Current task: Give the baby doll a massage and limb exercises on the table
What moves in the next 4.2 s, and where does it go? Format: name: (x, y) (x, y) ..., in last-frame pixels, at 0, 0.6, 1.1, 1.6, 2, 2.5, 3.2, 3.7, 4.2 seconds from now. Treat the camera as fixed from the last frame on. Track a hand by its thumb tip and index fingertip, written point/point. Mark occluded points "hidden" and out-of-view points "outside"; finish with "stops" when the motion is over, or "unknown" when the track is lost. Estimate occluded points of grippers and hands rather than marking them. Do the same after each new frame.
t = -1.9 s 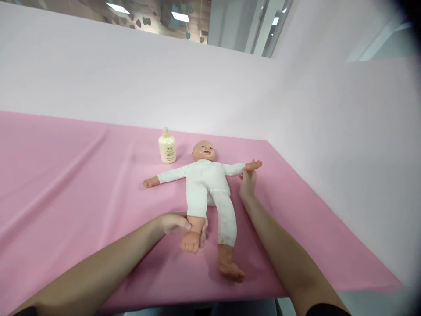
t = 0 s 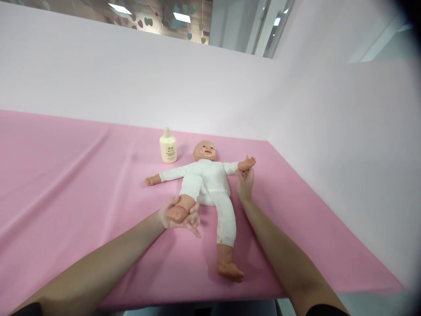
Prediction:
left hand: (178, 198)/(189, 213) (188, 187)/(195, 201) (187, 243)/(201, 242) (176, 205)/(190, 218) (186, 188)/(195, 203) (188, 221)/(202, 230) (179, 184)/(188, 204) (191, 188)/(200, 203) (194, 213)/(208, 229)
right hand: (238, 170)/(243, 163) (220, 181)/(217, 174) (242, 169)/(248, 163) unknown

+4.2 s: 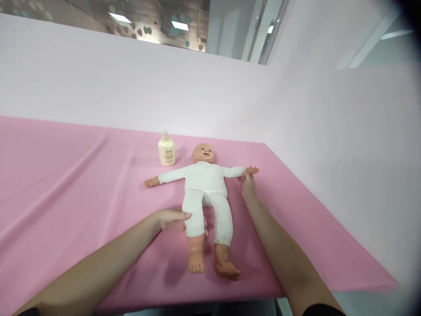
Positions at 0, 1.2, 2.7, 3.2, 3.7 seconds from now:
left hand: (191, 214)/(206, 230) (198, 171)/(194, 180) (245, 168)/(243, 174) (245, 169)/(244, 172) (249, 167)/(245, 172)

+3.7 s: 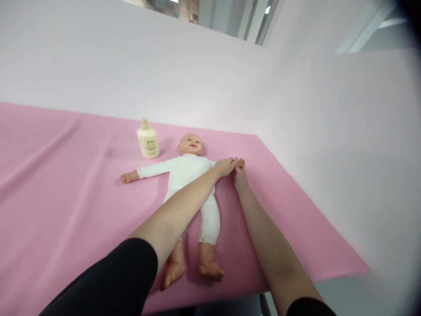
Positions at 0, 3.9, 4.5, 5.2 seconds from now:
left hand: (239, 160)/(235, 166) (239, 170)/(239, 167) stops

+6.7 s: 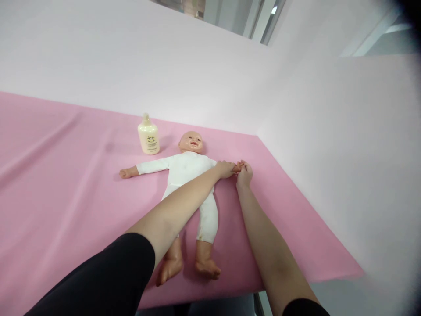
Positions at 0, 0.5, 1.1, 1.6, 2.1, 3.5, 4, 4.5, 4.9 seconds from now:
left hand: (236, 174)/(234, 168) (231, 173)/(235, 167) (213, 168)/(209, 163) (169, 175)/(166, 171) (156, 160)/(131, 147) (168, 178)/(174, 179) (169, 174)/(170, 168) (169, 172)/(169, 169) (168, 173)/(170, 172)
right hand: (243, 165)/(241, 160) (236, 165)/(237, 160) (234, 166)/(229, 164) (233, 170)/(230, 164) (236, 167)/(233, 163) (168, 177)/(154, 167) stops

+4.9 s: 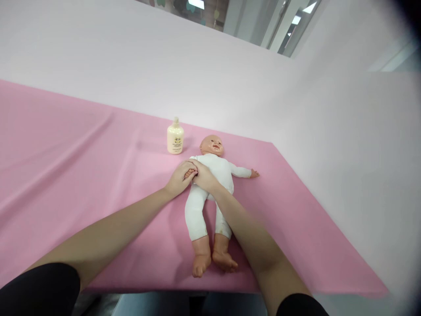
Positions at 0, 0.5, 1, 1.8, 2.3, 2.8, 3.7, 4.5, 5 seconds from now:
left hand: (195, 172)/(197, 171) (192, 169)/(196, 174) (196, 172)/(196, 173) (195, 171)/(194, 166) (185, 160)/(181, 158) unknown
right hand: (194, 176)/(184, 162) (190, 176)/(183, 163) (192, 176)/(183, 162) (193, 175)/(185, 165) (188, 175)/(185, 159) (189, 180)/(182, 178) (214, 214)/(204, 199) (203, 272)/(201, 257) (201, 269)/(194, 253)

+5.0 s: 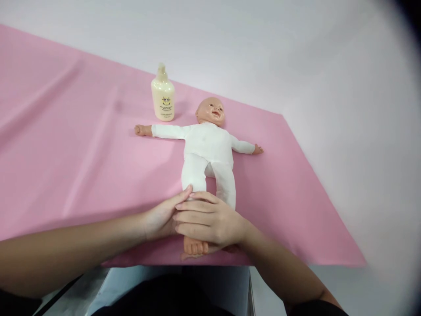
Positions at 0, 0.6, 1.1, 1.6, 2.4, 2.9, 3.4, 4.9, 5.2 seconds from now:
left hand: (195, 186)/(213, 203) (196, 189)/(210, 209) (197, 195)/(208, 210) (196, 192)/(202, 209) (196, 191)/(203, 207) (196, 192)/(203, 207) (197, 192)/(200, 212) (188, 182)/(187, 165) (200, 232)/(206, 231)
right hand: (185, 255)/(178, 236) (181, 255)/(184, 243) (181, 257)/(185, 244) (177, 267)/(176, 248) (177, 264)/(186, 249) (179, 269)/(188, 248) (182, 279)/(183, 245) (200, 209)/(215, 207) (203, 205)/(217, 205)

